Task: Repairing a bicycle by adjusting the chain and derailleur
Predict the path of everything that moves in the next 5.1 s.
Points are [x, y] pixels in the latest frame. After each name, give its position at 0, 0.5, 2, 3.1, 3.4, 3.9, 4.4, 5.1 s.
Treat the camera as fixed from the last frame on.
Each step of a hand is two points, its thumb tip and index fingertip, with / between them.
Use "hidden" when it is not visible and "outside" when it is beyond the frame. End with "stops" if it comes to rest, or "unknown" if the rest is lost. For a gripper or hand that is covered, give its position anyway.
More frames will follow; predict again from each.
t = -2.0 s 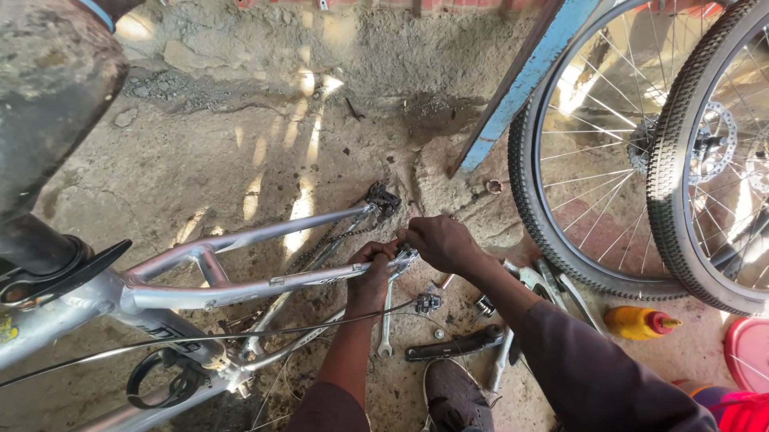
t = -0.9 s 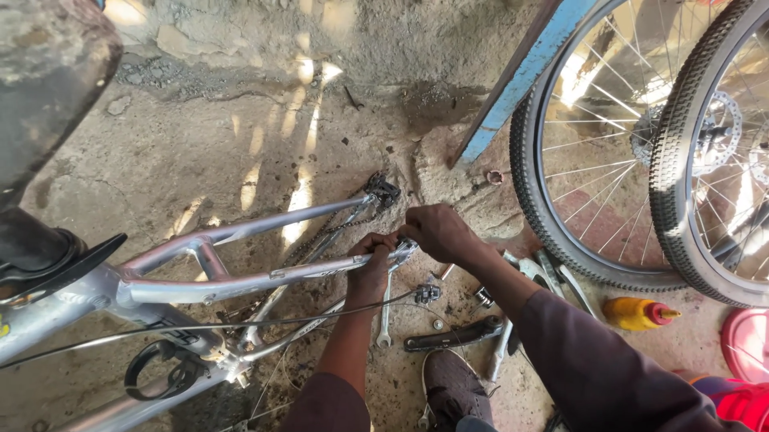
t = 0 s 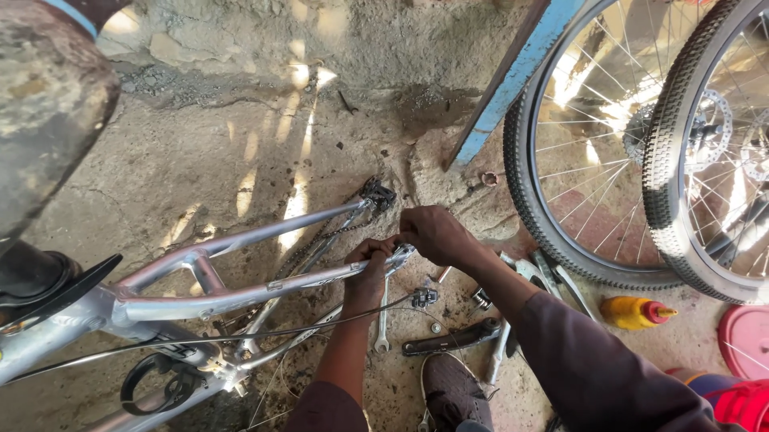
black brake caliper with cable: [424, 296] [424, 296] [424, 296] [424, 296] [424, 296] [424, 296] [430, 287] [430, 225]
right hand: [403, 240]/[407, 238] [402, 241]/[404, 237] [419, 222]/[431, 230] [423, 231]/[419, 227] [427, 225]/[425, 227] [444, 285]/[434, 271] [432, 298]/[422, 278] [428, 240]/[419, 216]

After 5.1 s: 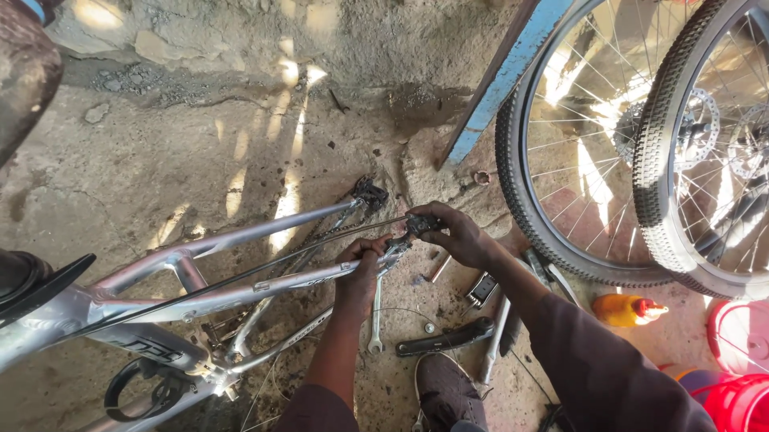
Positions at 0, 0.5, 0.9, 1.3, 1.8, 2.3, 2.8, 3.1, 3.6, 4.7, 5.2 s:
silver bicycle frame: [130, 317] [135, 307] [135, 308] [129, 299] [126, 296] [128, 296] [133, 284] [126, 284] [115, 292] [112, 290] [106, 293]
black brake caliper with cable: [422, 223] [414, 214] [405, 240] [398, 241] [407, 215] [402, 222] [398, 227] [396, 226] [393, 228] [399, 224] [399, 224]
left hand: [379, 251]/[384, 256] [379, 247]/[386, 251] [381, 248]/[388, 235] [375, 254]/[380, 238] [375, 254]/[384, 235] [376, 250]/[384, 236] [375, 246]/[379, 232] stops
right hand: [420, 239]/[410, 215] [418, 228]/[405, 203] [405, 249]/[400, 227] [405, 249]/[400, 225] [415, 223]/[405, 201] [410, 226]/[398, 210] [409, 226]/[395, 212] [406, 228]/[393, 212] [401, 230]/[387, 214] [451, 236]/[454, 239] [466, 231]/[468, 220]

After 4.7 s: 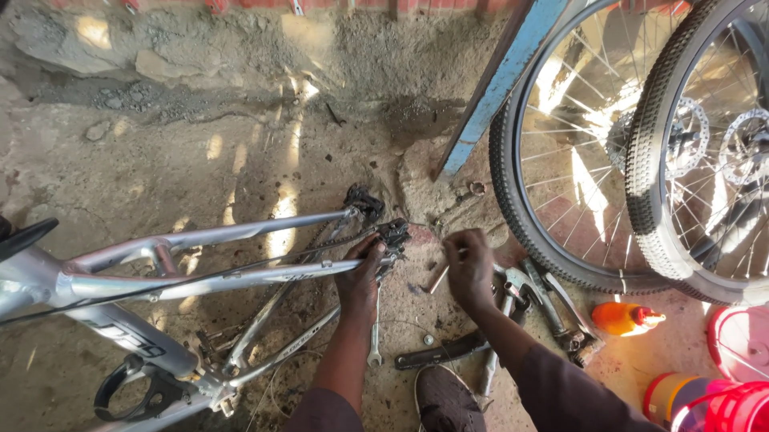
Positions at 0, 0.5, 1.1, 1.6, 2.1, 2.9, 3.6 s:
right hand: [445, 245]/[448, 248] [461, 240]/[463, 229] [432, 270]/[434, 265] [402, 235]/[397, 226] [388, 240]/[386, 233] [384, 237]/[381, 234] [378, 237]/[379, 233]

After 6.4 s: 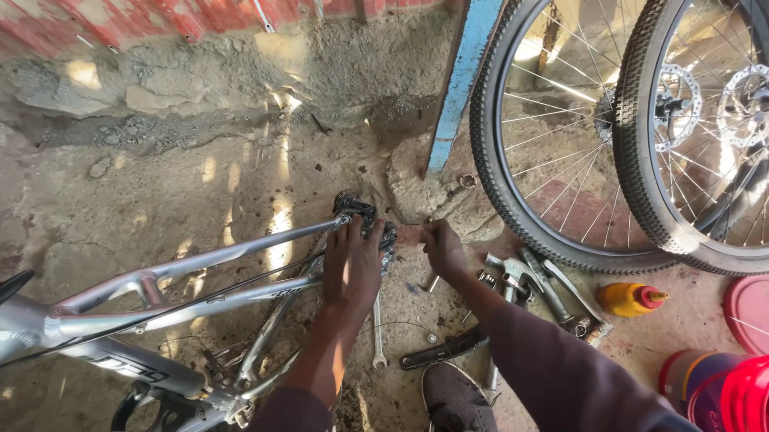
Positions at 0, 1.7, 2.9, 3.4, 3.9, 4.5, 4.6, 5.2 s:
left hand: [375, 249]/[376, 225] [315, 285]/[313, 278] [341, 277]/[335, 280] stops
right hand: [418, 236]/[424, 234] [397, 231]/[398, 234] [402, 237]/[400, 232] [406, 234]/[405, 230] [404, 235]/[401, 230] [403, 239]/[401, 231] [402, 237]/[401, 232] [406, 233]/[404, 229]

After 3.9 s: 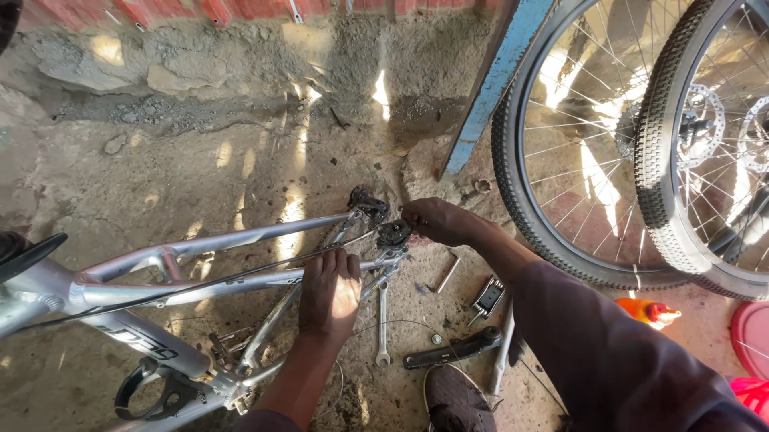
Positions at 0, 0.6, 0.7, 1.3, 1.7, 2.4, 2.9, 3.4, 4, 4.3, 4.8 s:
folding hex multi-tool: [488, 298] [488, 298] [488, 298] [488, 298] [488, 298] [468, 247] [449, 262] [441, 275] [438, 283] [441, 286] [436, 299]
left hand: [351, 270]/[344, 270] [350, 270]/[343, 271] [350, 271]/[343, 271] [355, 269]/[346, 266] [377, 259]/[366, 254] [386, 249]/[377, 249] [393, 257]/[378, 245] [423, 282]/[421, 289] [423, 300]/[431, 300] [413, 299]/[405, 298] [407, 301]/[405, 298]
right hand: [414, 230]/[412, 225] [413, 234]/[412, 226] [412, 232]/[412, 227] [417, 228]/[415, 224] [494, 310]/[468, 281] [471, 263]/[459, 240] [453, 256]/[430, 242] [442, 272]/[419, 253] [436, 292]/[423, 282] [427, 295]/[427, 283] [421, 303]/[423, 299]

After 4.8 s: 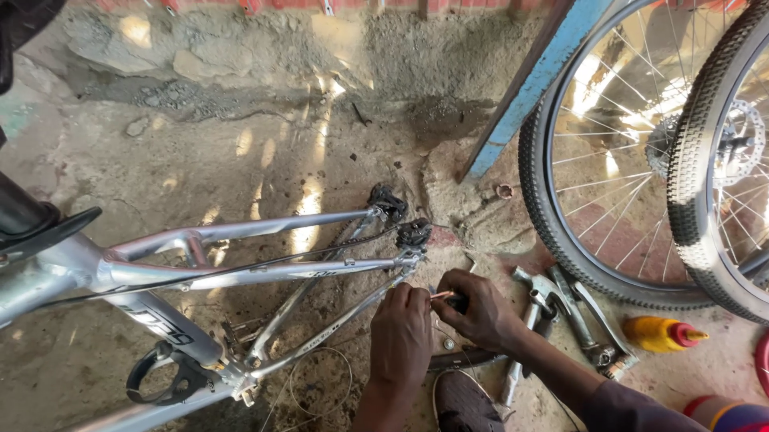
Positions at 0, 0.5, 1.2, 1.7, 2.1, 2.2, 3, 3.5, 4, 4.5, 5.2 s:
silver bicycle frame: [149, 287] [149, 287] [149, 287] [122, 293] [121, 296] [123, 294] [129, 289] stops
black brake caliper with cable: [413, 233] [413, 233] [413, 233] [405, 232] [405, 234] [406, 234] [408, 231] [410, 233] [413, 214] [414, 209] [403, 201]
folding hex multi-tool: [453, 300] [458, 305] [453, 220] [423, 190] [423, 191] [425, 191] [414, 187] [421, 185] [426, 189] [425, 196] [415, 176]
left hand: [421, 300]/[420, 297] [410, 278]/[415, 278] [403, 259]/[398, 250] [393, 251]/[388, 234] [398, 244]/[398, 226] [400, 244]/[401, 225] [397, 244]/[401, 227] [398, 244]/[399, 226] [423, 228]/[409, 194] [434, 217]/[423, 198] [431, 222]/[414, 187]
right hand: [436, 303]/[439, 300] [463, 294]/[430, 279] [435, 234]/[451, 198] [407, 213]/[407, 173] [413, 213]/[409, 176] [415, 211]/[411, 174] [406, 207]/[398, 177] [402, 210]/[408, 189] [414, 196]/[414, 173] [419, 207]/[413, 191] [404, 179]/[411, 171]

